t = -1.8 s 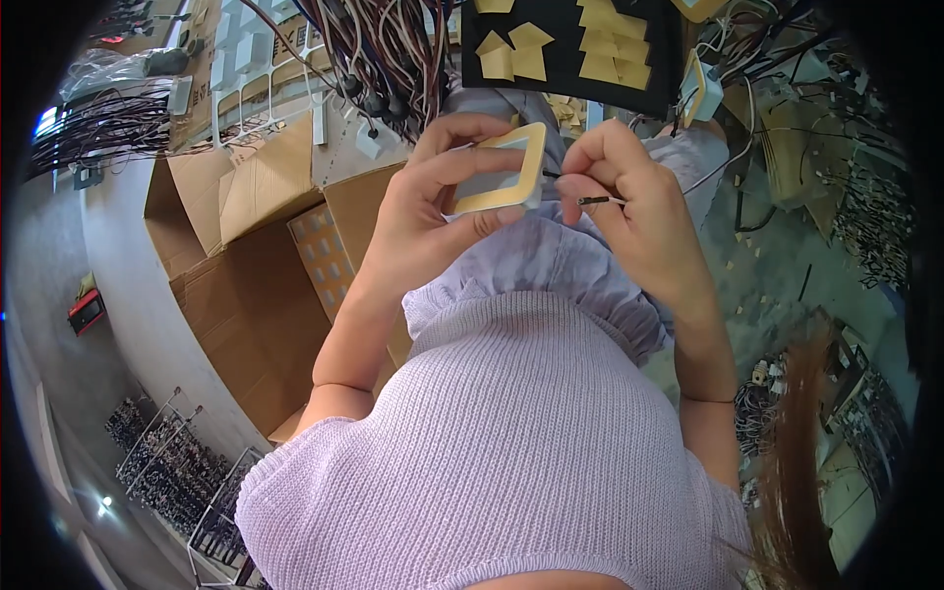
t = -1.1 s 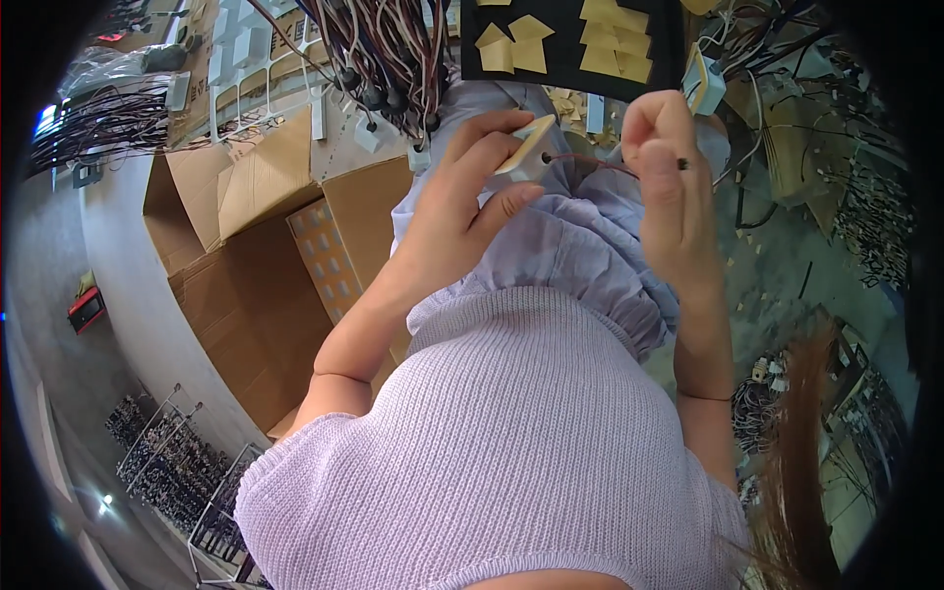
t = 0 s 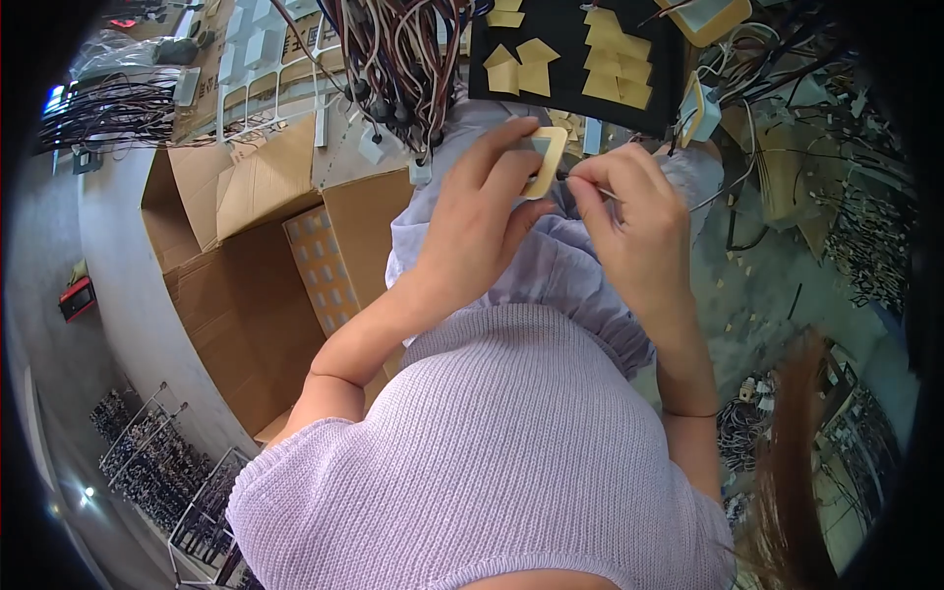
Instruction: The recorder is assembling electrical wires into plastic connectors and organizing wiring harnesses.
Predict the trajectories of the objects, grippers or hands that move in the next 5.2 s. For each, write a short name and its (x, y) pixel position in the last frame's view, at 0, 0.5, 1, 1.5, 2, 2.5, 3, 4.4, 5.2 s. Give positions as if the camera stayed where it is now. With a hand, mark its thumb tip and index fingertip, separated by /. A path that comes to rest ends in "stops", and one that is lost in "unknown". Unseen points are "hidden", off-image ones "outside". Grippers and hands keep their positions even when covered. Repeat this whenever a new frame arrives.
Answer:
white plastic housing with yellow rim: (543, 162) (554, 193) (610, 181) (630, 231) (649, 245) (643, 236) hidden hidden hidden
multicolored wiring harness: (593, 187) (564, 191) (555, 171) (608, 178) (620, 190) (632, 193) (683, 212) (730, 190) (613, 145)
left hand: (544, 209)/(537, 164) (524, 212)/(552, 191) (529, 184)/(539, 169) (583, 169)/(600, 153) (582, 178)/(602, 162) (602, 188)/(627, 173) (622, 64)/(735, 192) (691, 127)/(733, 185) (610, 155)/(618, 148)
right hand: (580, 187)/(591, 178) (562, 193)/(578, 194) (600, 224)/(638, 148) (627, 188)/(629, 193) (649, 198)/(650, 204) (649, 205)/(656, 205) (699, 223)/(708, 225) (776, 225)/(781, 216) (629, 173)/(646, 166)

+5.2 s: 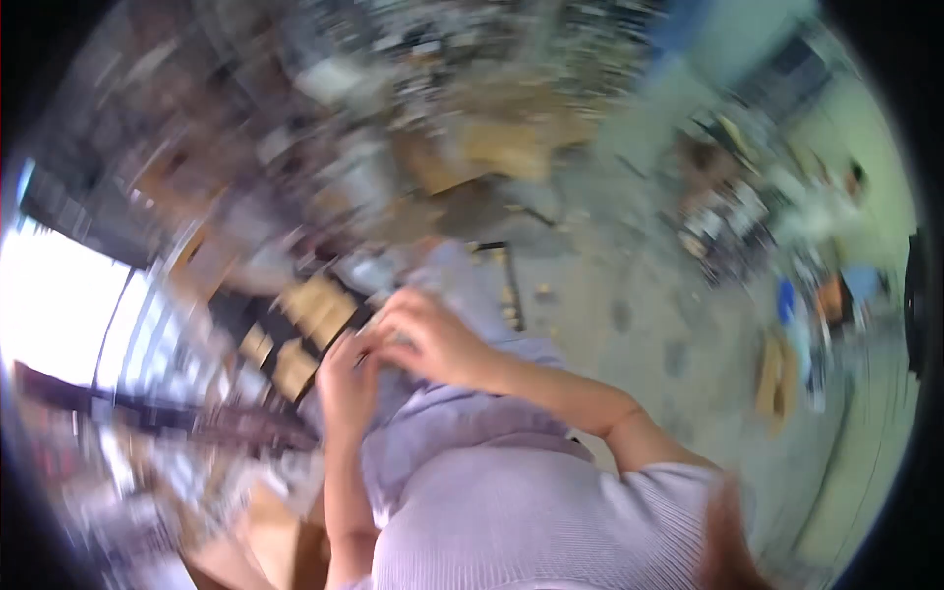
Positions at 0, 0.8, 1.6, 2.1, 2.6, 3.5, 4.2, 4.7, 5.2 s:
white plastic housing with yellow rim: hidden (403, 335) hidden hidden hidden (494, 327) (529, 295) (529, 293) (479, 330)
multicolored wiring harness: (364, 354) (325, 346) (357, 357) (360, 367) (362, 370) (485, 283) (500, 240) (501, 245) (401, 322)
black adhesive foam patch: hidden hidden (273, 352) (378, 366) (376, 362) (523, 282) (536, 238) (524, 240) (465, 293)
left hand: (375, 355)/(373, 347) (306, 355)/(296, 350) (301, 352)/(292, 342) (359, 374)/(355, 380) (362, 369)/(360, 373) (436, 260)/(478, 238) (535, 263)/(534, 227) (506, 253)/(509, 227) (405, 321)/(425, 311)
right hand: (383, 358)/(386, 341) (262, 335)/(263, 329) (285, 343)/(283, 345) (407, 364)/(393, 357) (398, 344)/(371, 326) (539, 276)/(561, 260) (554, 244)/(556, 223) (528, 262)/(531, 225) (481, 310)/(463, 282)

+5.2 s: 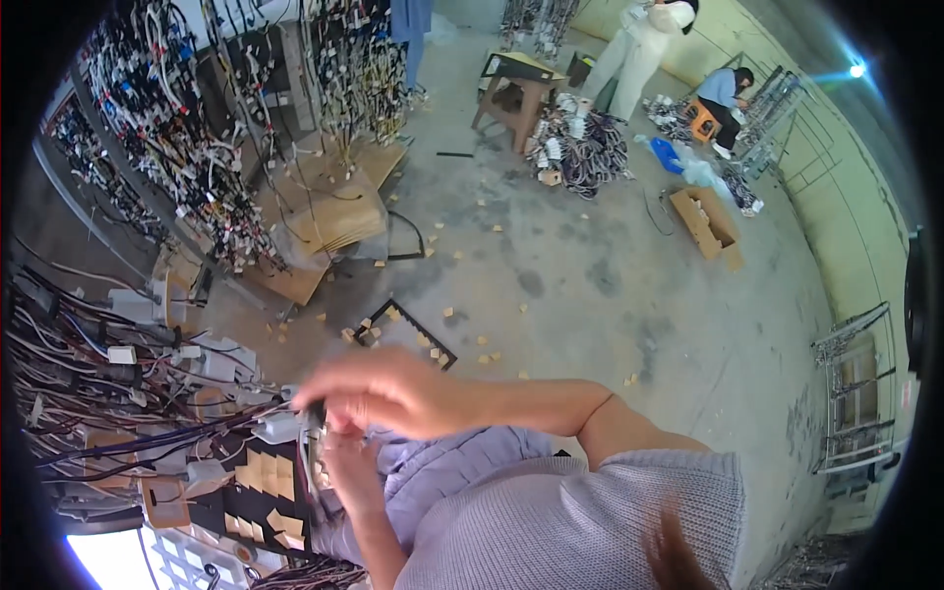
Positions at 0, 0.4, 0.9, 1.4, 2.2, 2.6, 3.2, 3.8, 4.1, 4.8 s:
white plastic housing with yellow rim: (387, 406) (387, 426) (378, 469) (389, 485) (362, 542) (404, 553) (399, 553) (358, 490) (338, 455) (312, 449)
multicolored wiring harness: (313, 450) (365, 444) (371, 520) (349, 459) (354, 513) (362, 424) (385, 440) (337, 432) (309, 425) (254, 428)
black adhesive foam patch: (316, 412) (384, 542) outside outside hidden hidden hidden hidden hidden hidden
left hand: (329, 439)/(339, 419) (354, 413)/(367, 393) (340, 451)/(362, 436) (396, 495)/(363, 478) (366, 533)/(363, 517) (384, 539)/(383, 521) (402, 544)/(397, 518) (354, 533)/(340, 510) (340, 469)/(314, 439) (281, 448)/(274, 423)
right hand: (338, 415)/(308, 405) (414, 548)/(361, 546) outside/(646, 563) (506, 484)/(486, 491) (359, 499)/(347, 485) (407, 543)/(404, 530) (393, 542)/(398, 519) (360, 518)/(356, 503) (322, 433)/(311, 420) (350, 444)/(350, 433)

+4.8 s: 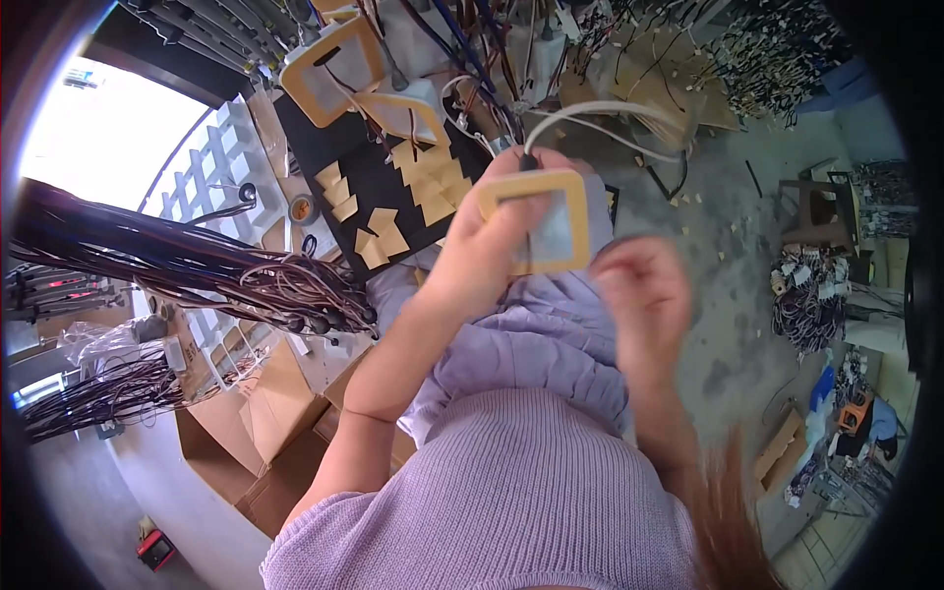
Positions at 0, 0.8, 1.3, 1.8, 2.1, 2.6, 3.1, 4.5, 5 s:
white plastic housing with yellow rim: (537, 221) (556, 215) (476, 365) (473, 365) (395, 401) (388, 385) (378, 359) stops
multicolored wiring harness: (534, 145) (570, 248) (553, 357) (384, 460) (227, 479) hidden hidden hidden hidden
white plastic housing with yellow rim: hidden hidden hidden hidden hidden hidden hidden (213, 309) (174, 339)
multicolored wiring harness: hidden hidden hidden (491, 119) (627, 114) (727, 158) (636, 251) (250, 315) (274, 320)
left hand: (546, 192)/(562, 168) (564, 187)/(578, 168) (484, 396)/(491, 280) (244, 569)/(270, 557) (152, 541)/(165, 535) (512, 279)/(476, 225) (619, 296)/(607, 283) (233, 283)/(218, 302) (159, 349)/(172, 332)
right hand: (597, 270)/(604, 262) (583, 285)/(590, 255) (610, 363)/(593, 364) (497, 132)/(512, 114) (623, 129)/(608, 118) (730, 171)/(721, 146) (700, 246)/(687, 216) (293, 366)/(285, 359) (289, 320)/(287, 313)

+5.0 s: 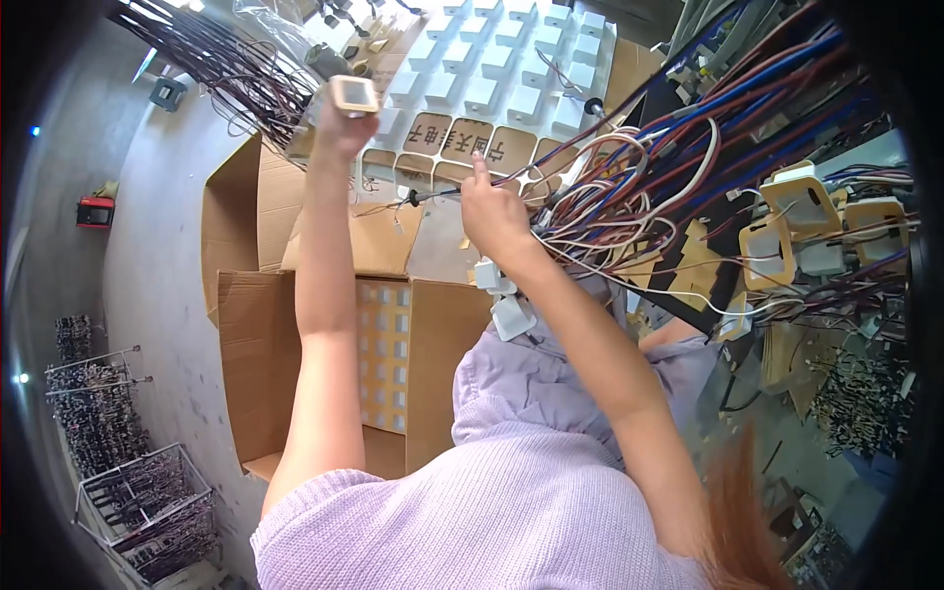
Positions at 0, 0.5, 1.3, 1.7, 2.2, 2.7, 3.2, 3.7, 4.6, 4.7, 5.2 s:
white plastic housing with yellow rim: (354, 96) (526, 298) (691, 351) (681, 353) (666, 353) (718, 370) (697, 422) (706, 414) (714, 428) (714, 430) (719, 438)
multicolored wiring harness: (460, 190) (608, 340) (715, 385) (716, 383) (689, 374) (686, 349) (704, 376) (704, 374) (695, 399) (695, 401) (710, 386)
left hand: (332, 85)/(360, 89) (504, 287)/(509, 215) (679, 319)/(686, 312) (677, 361)/(682, 360) (672, 372)/(673, 356) (656, 335)/(663, 328) (696, 367)/(703, 360) (695, 357)/(697, 353) (683, 307)/(732, 387) (682, 307)/(731, 389) (693, 367)/(718, 382)
right hand: (472, 206)/(476, 199) (610, 350)/(613, 319) (719, 393)/(730, 382) (710, 384)/(720, 380) (687, 384)/(701, 375) (696, 403)/(737, 364) (709, 386)/(712, 385) (711, 384)/(713, 384) (705, 406)/(709, 410) (706, 407)/(710, 412) (721, 405)/(725, 398)

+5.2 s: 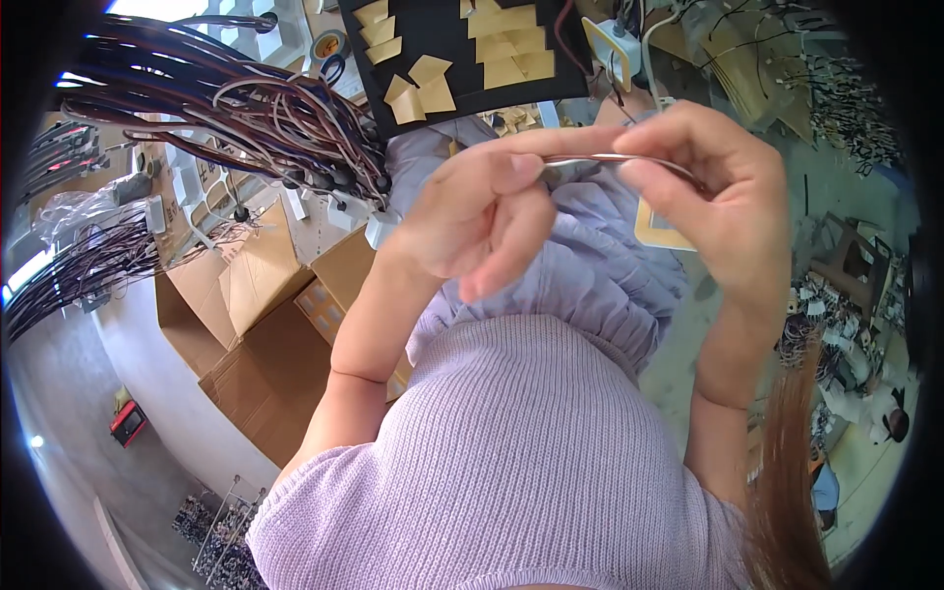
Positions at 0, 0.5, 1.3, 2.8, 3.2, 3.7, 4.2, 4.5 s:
white plastic housing with yellow rim: (662, 224) (671, 211) (580, 153) (571, 123) (599, 161) (575, 136) (598, 205) hidden
multicolored wiring harness: (587, 158) (578, 161) (543, 111) (543, 139) (539, 175) (530, 160) stops
black adhesive foam patch: hidden hidden hidden (573, 85) (563, 183) (551, 164) (557, 153) (556, 162)
left hand: (526, 154)/(609, 143) (501, 153)/(597, 150) (530, 110)/(526, 101) (505, 134)/(504, 126) (542, 176)/(537, 181) (534, 160)/(525, 174) (558, 178)/(549, 142) (546, 178)/(545, 148)
right hand: (629, 172)/(628, 159) (646, 161)/(651, 153) (528, 53)/(532, 45) (592, 94)/(592, 86) (596, 211)/(588, 194) (596, 192)/(594, 164) (571, 169)/(579, 157) (566, 184)/(567, 148)

